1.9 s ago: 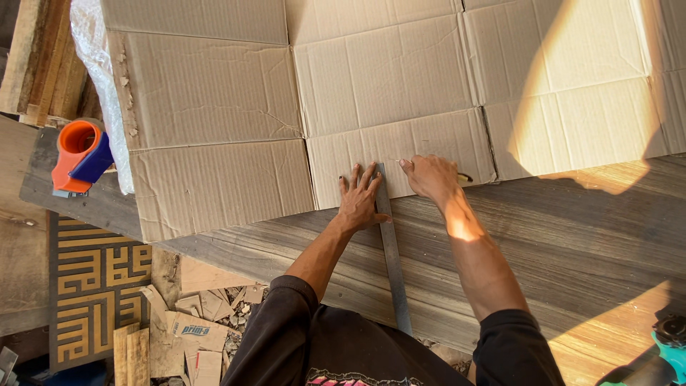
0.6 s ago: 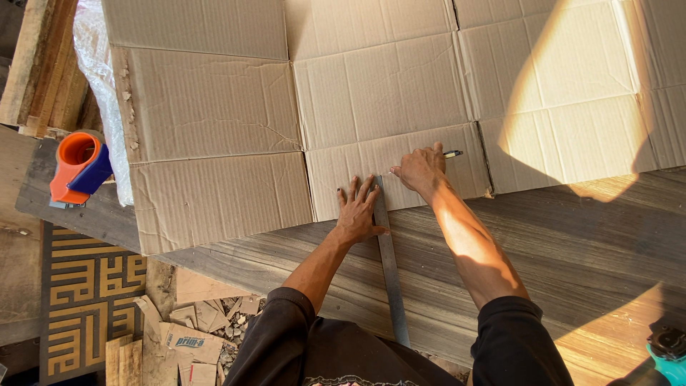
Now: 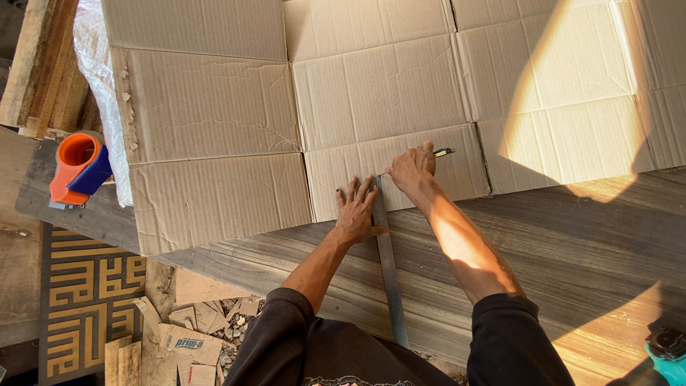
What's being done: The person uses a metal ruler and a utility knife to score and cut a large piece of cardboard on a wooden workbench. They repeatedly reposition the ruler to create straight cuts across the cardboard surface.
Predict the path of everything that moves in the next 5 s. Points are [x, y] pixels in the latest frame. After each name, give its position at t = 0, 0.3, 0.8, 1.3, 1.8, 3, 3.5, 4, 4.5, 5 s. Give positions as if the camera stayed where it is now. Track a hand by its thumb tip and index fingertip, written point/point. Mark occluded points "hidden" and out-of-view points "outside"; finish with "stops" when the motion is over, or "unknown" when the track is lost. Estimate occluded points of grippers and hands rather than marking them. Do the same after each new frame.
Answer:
large flattened cardboard box: [407, 91] [407, 91] [407, 91] [412, 94] [474, 125] [455, 131] [438, 126] [438, 126] [428, 126] [446, 115]
long metal ruler: [388, 261] [390, 259] [388, 284] [409, 279] [418, 288] [499, 270] [465, 199] [452, 198] [453, 199] [458, 192]
yellow utility knife: [438, 153] [449, 167] [385, 237] [405, 225] [424, 238] [354, 211] [324, 200] [316, 194] [323, 200] [309, 192]
left hand: [386, 236]/[376, 189] [387, 235]/[377, 188] [372, 217]/[359, 190] [339, 185]/[328, 196] [373, 202]/[354, 209] [297, 199]/[274, 184] [280, 209]/[270, 198] [268, 194]/[244, 185] [256, 199]/[231, 197] [226, 217]/[206, 220]
right hand: [389, 168]/[404, 169] [389, 173]/[410, 181] [372, 240]/[382, 245] [394, 228]/[405, 239] [410, 241]/[420, 254] [349, 221]/[366, 220] [315, 209]/[335, 202] [303, 202]/[328, 199] [310, 208]/[336, 206] [299, 198]/[313, 190]

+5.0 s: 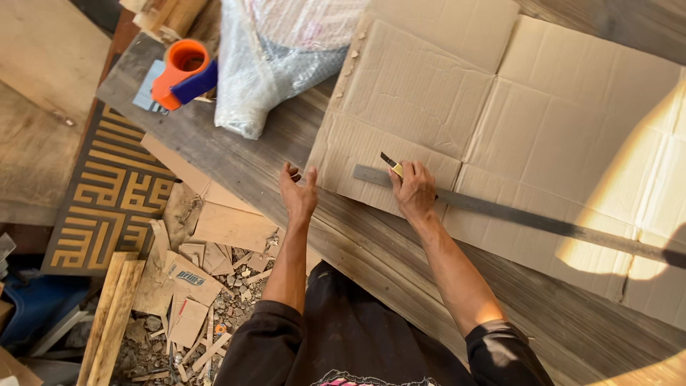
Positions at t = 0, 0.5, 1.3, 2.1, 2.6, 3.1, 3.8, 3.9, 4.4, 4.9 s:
long metal ruler: [520, 217] [491, 214] [491, 214] [491, 214] [491, 214] [491, 214] [491, 214] [491, 214] [516, 223] [506, 221]
yellow utility knife: [398, 169] [302, 129] [277, 78] [232, 49] [235, 63] [261, 79] [366, 131] [398, 150] [436, 194] [426, 185]
bubble-wrapped package: [277, 45] outside outside outside outside outside outside stops
left hand: [313, 167]/[287, 164] [239, 119]/[231, 138] [249, 109]/[230, 107] [218, 86]/[197, 85] [206, 87]/[193, 89] [211, 86]/[191, 92] [315, 158]/[301, 142] [321, 168]/[309, 148] [378, 195]/[364, 176] [374, 186]/[341, 154]
right hand: [387, 171]/[400, 168] [278, 110]/[297, 118] [237, 82]/[263, 65] [200, 57]/[220, 34] [199, 66]/[227, 50] [234, 83]/[260, 75] [353, 151]/[368, 131] [385, 174]/[399, 150] [427, 205]/[437, 192] [413, 199]/[429, 189]

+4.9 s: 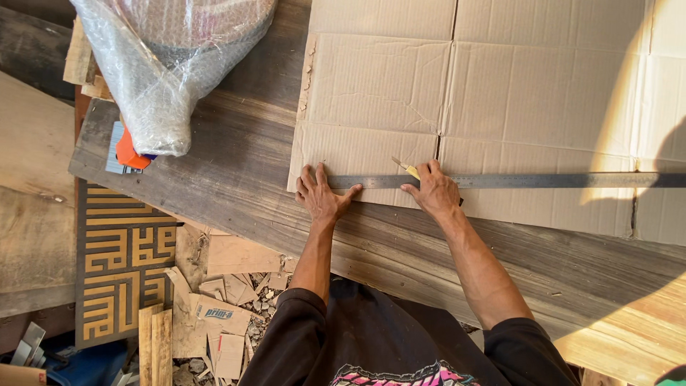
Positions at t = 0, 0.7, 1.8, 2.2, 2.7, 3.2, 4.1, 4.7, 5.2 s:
long metal ruler: [506, 181] [508, 174] [512, 175] [482, 172] [473, 190] [470, 202] stops
yellow utility knife: [414, 172] [397, 156] [371, 168] [358, 176] [374, 199] [365, 197] [358, 197] stops
left hand: [362, 188]/[320, 164] [350, 165]/[314, 151] [321, 153]/[279, 139] [308, 166]/[265, 156] [320, 193]/[274, 185] [326, 195]/[273, 183] [310, 189]/[272, 177] stops
right hand: [405, 189]/[418, 175] [387, 164]/[409, 166] [362, 170]/[374, 154] [353, 181]/[359, 162] [365, 201]/[376, 187] [355, 204]/[365, 189] [352, 200]/[354, 188] stops

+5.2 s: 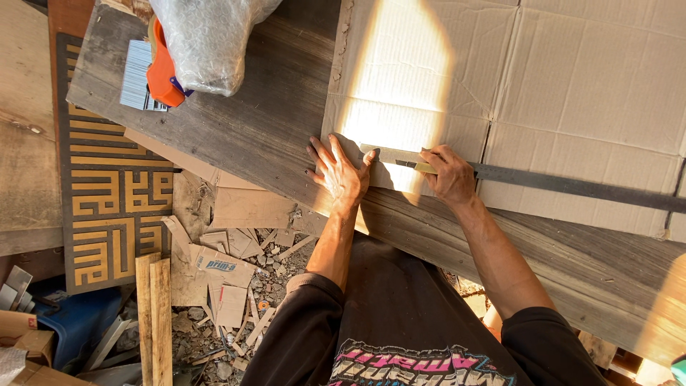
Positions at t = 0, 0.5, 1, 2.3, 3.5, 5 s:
long metal ruler: [522, 179] [520, 177] [524, 176] [614, 193] [639, 197] [643, 198]
yellow utility knife: [426, 167] [426, 167] [425, 165] [589, 212] [592, 203] [593, 202]
left hand: [376, 154]/[330, 134] [375, 153]/[330, 135] [374, 151]/[330, 136] [502, 189]/[505, 180] [540, 192]/[543, 175] [545, 190]/[541, 175]
right hand: [419, 168]/[422, 157] [418, 167]/[422, 155] [416, 166]/[421, 154] [584, 208]/[596, 195] [591, 200]/[596, 189] [589, 199]/[594, 193]

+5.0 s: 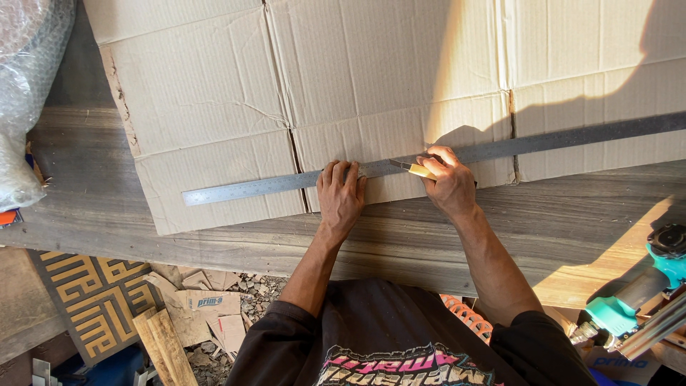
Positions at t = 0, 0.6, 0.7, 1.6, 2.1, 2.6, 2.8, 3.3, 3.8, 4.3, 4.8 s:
long metal ruler: [461, 154] [461, 155] [461, 154] [439, 160] [349, 179] [317, 179] [312, 180] [309, 181] [297, 183] [299, 181] [310, 180]
yellow utility knife: [422, 172] [421, 170] [422, 169] [382, 163] [234, 192] [222, 196] [221, 196] [223, 194] [203, 187] [194, 189] [201, 186]
left hand: [365, 178]/[357, 164] [365, 177]/[357, 164] [365, 179]/[357, 164] [357, 183]/[349, 165] [209, 207]/[192, 201] [196, 209]/[183, 201] [194, 210]/[182, 202] [197, 211]/[183, 201] [229, 220]/[206, 197] [237, 232]/[206, 199] [242, 226]/[208, 198]
right hand: [418, 169]/[419, 162] [418, 167]/[418, 164] [419, 167]/[418, 164] [379, 168]/[377, 159] [237, 200]/[227, 185] [223, 199]/[218, 187] [222, 199]/[217, 189] [221, 199]/[217, 189] [210, 196]/[204, 185] [198, 195]/[206, 191] [210, 186]/[220, 185]

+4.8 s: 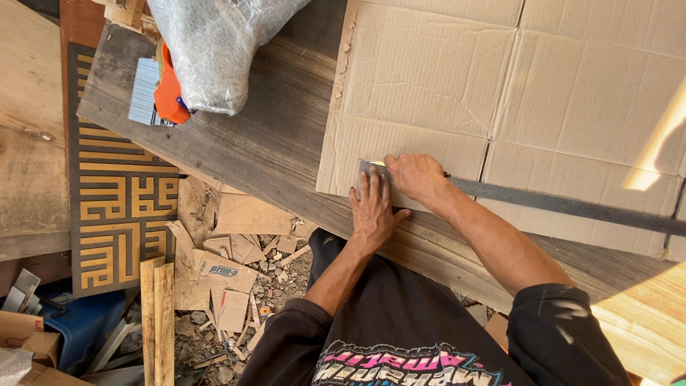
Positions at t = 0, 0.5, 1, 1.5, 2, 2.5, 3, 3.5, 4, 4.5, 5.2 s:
long metal ruler: [522, 197] [545, 203] [552, 206] [558, 206] [561, 204] [572, 208] [576, 207] [578, 208] [587, 212] [588, 213] [583, 210]
yellow utility knife: [382, 164] [382, 163] [388, 163] [398, 165] [412, 167] [428, 169] [440, 172] [448, 175] [449, 175] [467, 179] [465, 178]
left hand: [409, 215]/[384, 177] [413, 207]/[384, 176] [409, 195]/[384, 174] [408, 181]/[382, 172] [409, 177]/[382, 171] [408, 177]/[383, 171] [408, 176]/[386, 173] [407, 175]/[394, 176] [471, 232]/[448, 192] [472, 242]/[451, 191] [464, 244]/[458, 187]
right hand: [395, 167]/[399, 170] [394, 164]/[398, 167] [400, 165]/[405, 168] [410, 167]/[415, 170] [423, 169]/[428, 172] [440, 173]/[443, 175] [454, 175]/[456, 178] [453, 190]/[463, 181] [451, 191]/[463, 182] [471, 194]/[481, 185] [476, 204]/[482, 185]

